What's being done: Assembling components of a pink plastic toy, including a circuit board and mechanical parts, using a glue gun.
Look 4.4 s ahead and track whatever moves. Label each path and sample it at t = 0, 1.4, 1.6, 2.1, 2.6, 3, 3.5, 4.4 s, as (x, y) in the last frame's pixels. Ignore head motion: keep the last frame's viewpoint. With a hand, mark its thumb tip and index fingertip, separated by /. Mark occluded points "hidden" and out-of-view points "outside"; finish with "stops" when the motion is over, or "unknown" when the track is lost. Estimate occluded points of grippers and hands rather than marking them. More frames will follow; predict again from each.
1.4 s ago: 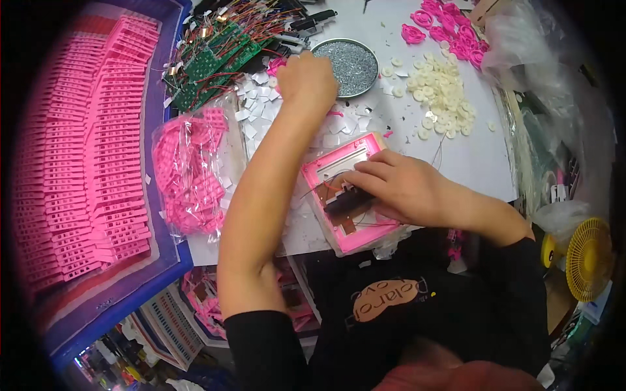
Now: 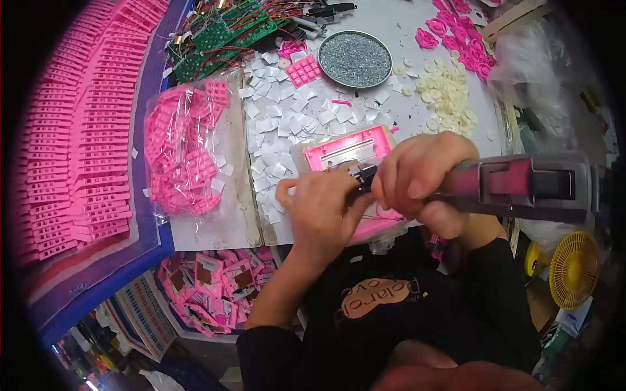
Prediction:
pink toy casing with brown circuit board: (354, 184) (351, 186) (353, 186) (358, 188) (362, 188) (366, 182) (366, 182) (372, 181)
black and grey plastic mechanism: (362, 182) (347, 193) (362, 182) (347, 152) (342, 149) (364, 139) stops
grey electric screwdriver: (509, 186) (470, 193) (482, 52) (493, 47) (502, 42) (510, 40) (445, 27) (503, 138)
left hand: (362, 197)/(352, 182) (354, 210)/(345, 193) (351, 208)/(343, 189) (346, 197)/(324, 160) (349, 195)/(336, 157) (346, 66)/(341, 64) (353, 63)/(343, 69) (365, 165)/(362, 155)
right hand: (418, 218)/(415, 181) (374, 224)/(367, 193) (380, 210)/(343, 148) (355, 138)/(368, 143) (373, 159)/(362, 144) (439, 50)/(441, 13) (398, 48)/(391, 12) (416, 153)/(427, 119)

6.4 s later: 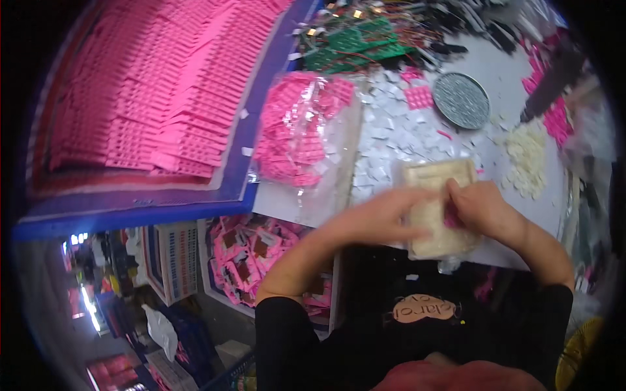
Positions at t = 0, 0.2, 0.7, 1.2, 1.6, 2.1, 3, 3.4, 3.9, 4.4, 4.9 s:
pink toy front panel with cutouts: hidden hidden hidden hidden (366, 159) (349, 167) (423, 217) (456, 211) (445, 188) (442, 192) (440, 196)
printed cartoon face card: hidden hidden hidden hidden hidden hidden (583, 227) (492, 259) (428, 194) (422, 206) (422, 209)
left hand: (415, 226)/(419, 189) (271, 88)/(250, 81) (192, 160)/(184, 167) (155, 161)/(151, 163) (318, 153)/(312, 126) (315, 170)/(309, 145) (395, 191)/(391, 157) (430, 169)/(453, 180) (397, 193)/(381, 159) (411, 218)/(381, 165) (412, 221)/(373, 175)
right hand: (451, 205)/(452, 190) (461, 203)/(459, 189) (454, 209)/(455, 198) (523, 191)/(523, 176) unknown

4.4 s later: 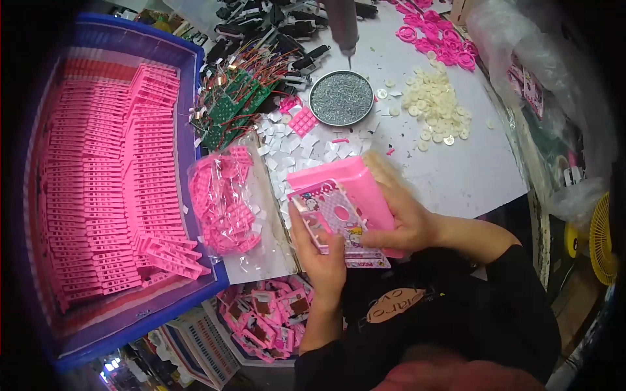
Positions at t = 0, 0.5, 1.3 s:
pink toy front panel with cutouts: (347, 200) (348, 204) (344, 213)
left hand: (339, 233)/(288, 206) (340, 237)/(288, 217) (353, 237)/(302, 217)
right hand: (360, 242)/(347, 184) (363, 239)/(346, 190) (360, 254)/(332, 206)

